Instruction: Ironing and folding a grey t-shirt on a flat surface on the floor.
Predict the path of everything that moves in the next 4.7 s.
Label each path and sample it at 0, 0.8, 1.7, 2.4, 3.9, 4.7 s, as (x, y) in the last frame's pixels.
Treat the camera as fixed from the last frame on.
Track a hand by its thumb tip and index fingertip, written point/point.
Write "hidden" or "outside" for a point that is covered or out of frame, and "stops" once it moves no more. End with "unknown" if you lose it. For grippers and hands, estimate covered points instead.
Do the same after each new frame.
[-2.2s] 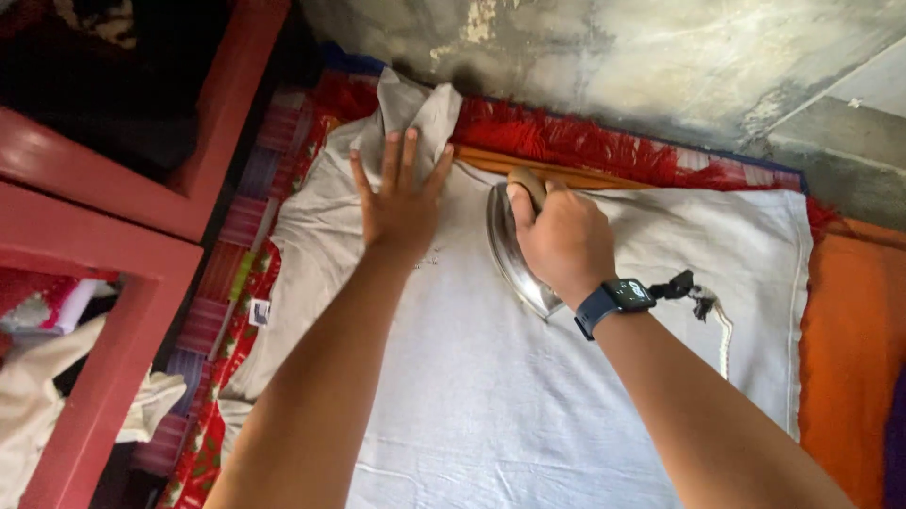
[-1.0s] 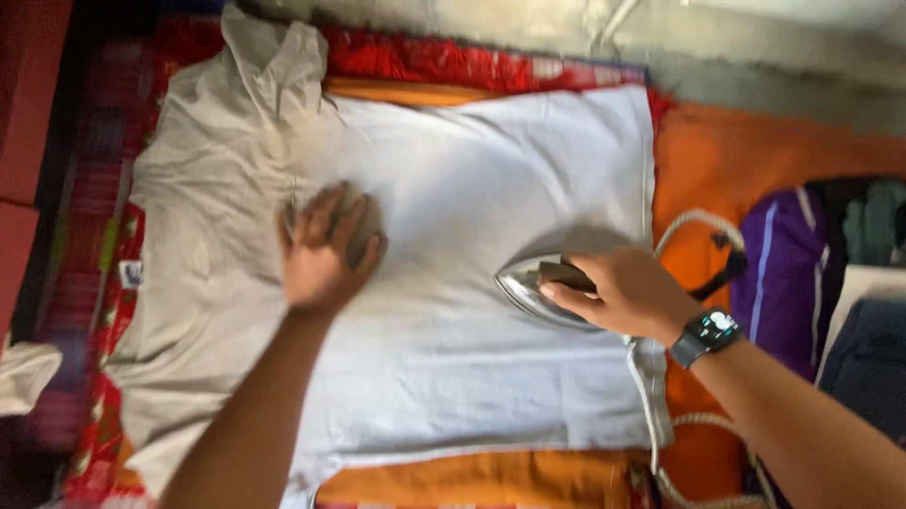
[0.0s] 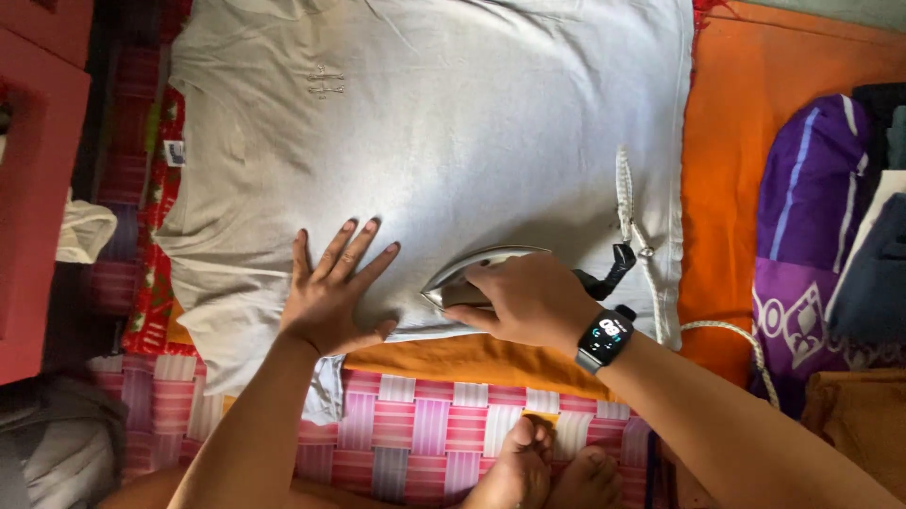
steel clothes iron with cord: (488, 283) (439, 264) (470, 262) (599, 245) (674, 224) (699, 170)
left hand: (390, 330)/(398, 248) (339, 321)/(326, 249) (342, 322)/(334, 249) (340, 313)/(330, 243) (336, 301)/(322, 239) (538, 201)/(547, 126)
right hand: (458, 314)/(478, 286) (401, 300)/(430, 269) (430, 280)/(460, 257) (577, 247)/(604, 230) (672, 194)/(702, 169) (709, 121)/(717, 135)

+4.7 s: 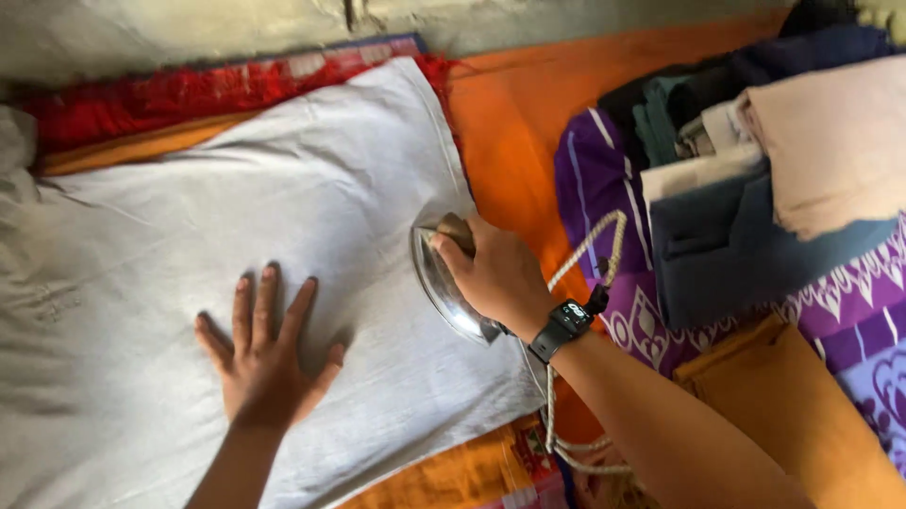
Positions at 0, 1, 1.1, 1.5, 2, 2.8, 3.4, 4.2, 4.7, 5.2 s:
steel clothes iron with cord: (453, 276) (426, 223) (434, 250) (402, 180) (335, 221) (221, 246) (56, 282) outside outside outside
grey t-shirt: (226, 311) (226, 311) (226, 311) (226, 311) (226, 311) (226, 311) (226, 311) (226, 311) (226, 311) (201, 335)
left hand: (341, 348)/(311, 281) (340, 347)/(310, 277) (339, 347)/(309, 278) (339, 347)/(310, 280) (336, 350)/(302, 284) (104, 384)/(23, 345) (75, 388)/outside outside outside outside
right hand: (435, 237)/(456, 236) (420, 168)/(436, 174) (428, 197)/(442, 202) (389, 126)/(409, 133) (300, 200)/(326, 186) (193, 248)/(224, 218) outside/(41, 248) outside outside outside

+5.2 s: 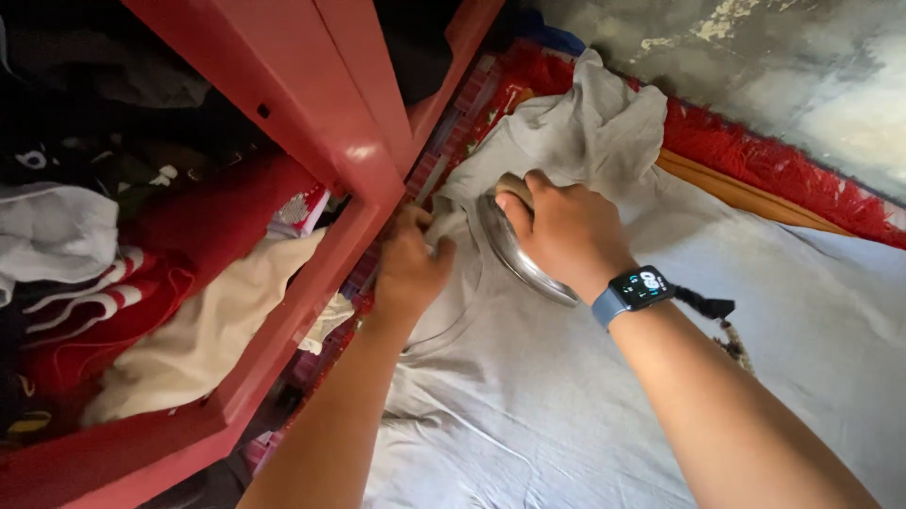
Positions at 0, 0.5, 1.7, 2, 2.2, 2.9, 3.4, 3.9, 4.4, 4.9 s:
steel clothes iron with cord: (521, 240) (507, 245) (491, 269) (477, 299) (474, 300) (455, 336) (470, 385) outside outside outside
grey t-shirt: (609, 353) (603, 352) (616, 355) (624, 371) (629, 374) (640, 385) (650, 370) stops
left hand: (446, 239)/(430, 219) (428, 238)/(417, 216) (390, 327)/(367, 321) (374, 335)/(359, 338) (353, 341)/(355, 343) (365, 420)/(346, 401) (359, 421)/(341, 412) (432, 413)/(420, 371) outside outside
right hand: (501, 198)/(528, 196) (487, 203)/(511, 200) (440, 262)/(470, 251) (412, 290)/(444, 278) (407, 297)/(443, 280) (377, 362)/(416, 336) (418, 439)/(453, 407) outside outside outside

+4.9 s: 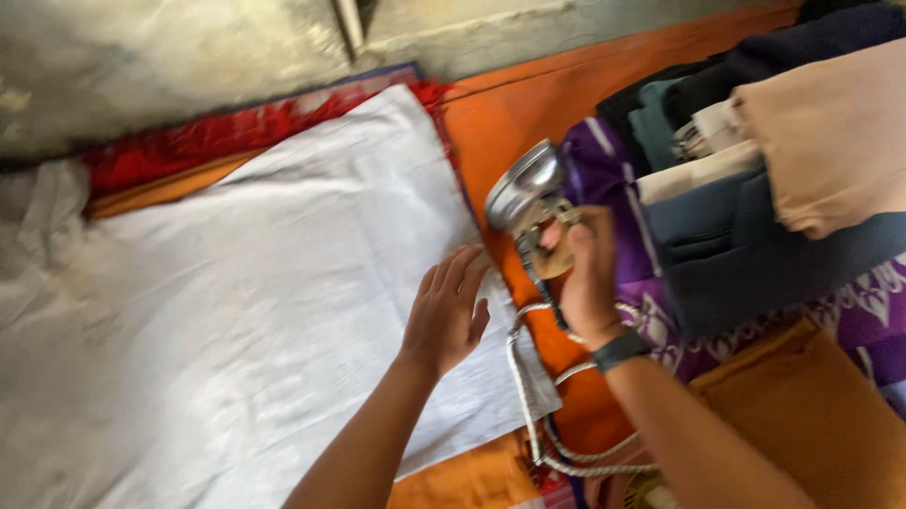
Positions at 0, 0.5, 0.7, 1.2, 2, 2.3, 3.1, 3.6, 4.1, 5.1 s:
grey t-shirt: (262, 325) (262, 325) (274, 328) (216, 303) (185, 319) (183, 330) (224, 313) (247, 289) (247, 278) (263, 264)
left hand: (477, 303)/(482, 264) (335, 492)/(326, 463) outside outside outside outside outside outside outside outside
right hand: (578, 225)/(563, 231) (401, 479)/(389, 453) (381, 476)/(377, 458) (397, 337)/(371, 303) (391, 315)/(357, 291) outside/(221, 504) outside (186, 505)/(188, 497) (188, 495)/(190, 489) (319, 465)/(289, 441)

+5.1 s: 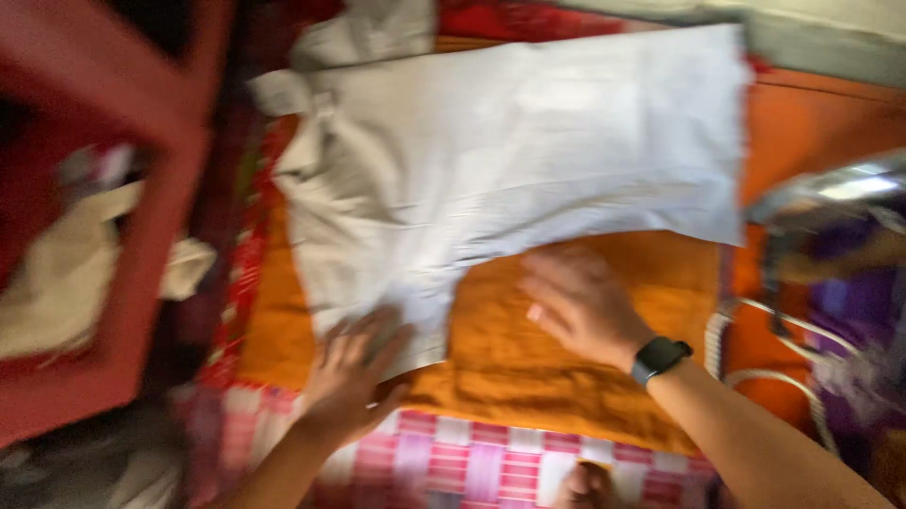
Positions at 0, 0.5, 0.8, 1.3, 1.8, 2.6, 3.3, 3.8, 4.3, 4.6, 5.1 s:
steel clothes iron with cord: (835, 215) (857, 219) (697, 251) (348, 322) (260, 323) (261, 353) (281, 340) (270, 335) (325, 362) (403, 359) (433, 325)
left hand: (409, 386)/(411, 324) (442, 388)/(441, 347) (388, 371)/(381, 350) (351, 362)/(354, 350) (326, 360)/(307, 351) (319, 376)/(298, 349) (319, 380)/(299, 347) (319, 389)/(286, 349) (320, 395)/(308, 347) (323, 385)/(322, 337) (414, 359)/(387, 287)
right hand: (543, 309)/(534, 276) (842, 242)/(829, 249) unknown

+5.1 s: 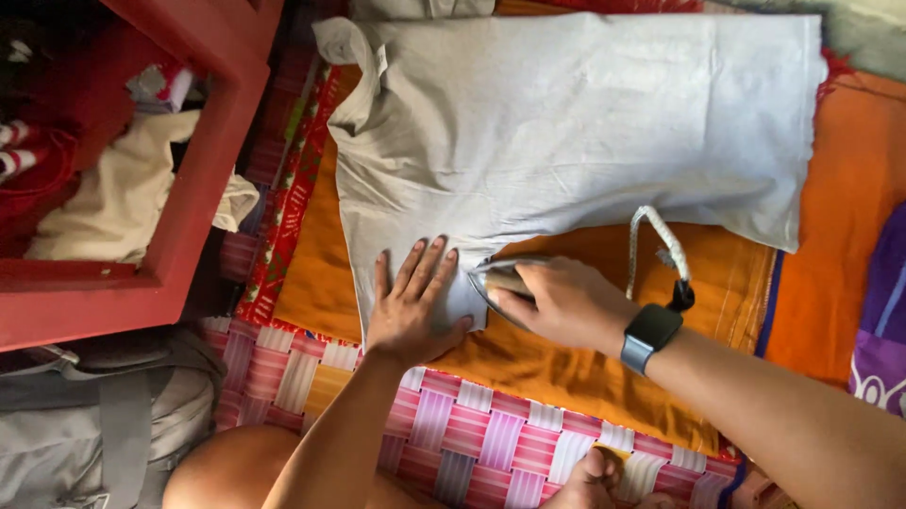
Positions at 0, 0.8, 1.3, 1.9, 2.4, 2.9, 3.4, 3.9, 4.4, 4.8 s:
steel clothes iron with cord: (518, 290) (506, 293) (506, 287) (604, 289) outside outside outside outside outside outside
grey t-shirt: (566, 134) (566, 134) (566, 134) (566, 134) (566, 134) (566, 134) (554, 117) (557, 132) (552, 135) (567, 133)
left hand: (466, 325)/(452, 249) (478, 335)/(447, 249) (485, 343)/(424, 238) (489, 337)/(461, 245) (483, 326)/(471, 247) (703, 280)/(739, 243) (754, 223)/(773, 202) (809, 262)/(794, 253) (773, 280)/(756, 272) (788, 292)/(779, 284)
right hand: (493, 296)/(524, 295) (490, 294)/(524, 288) (486, 290)/(521, 290) (591, 274)/(607, 274) outside outside outside outside outside outside

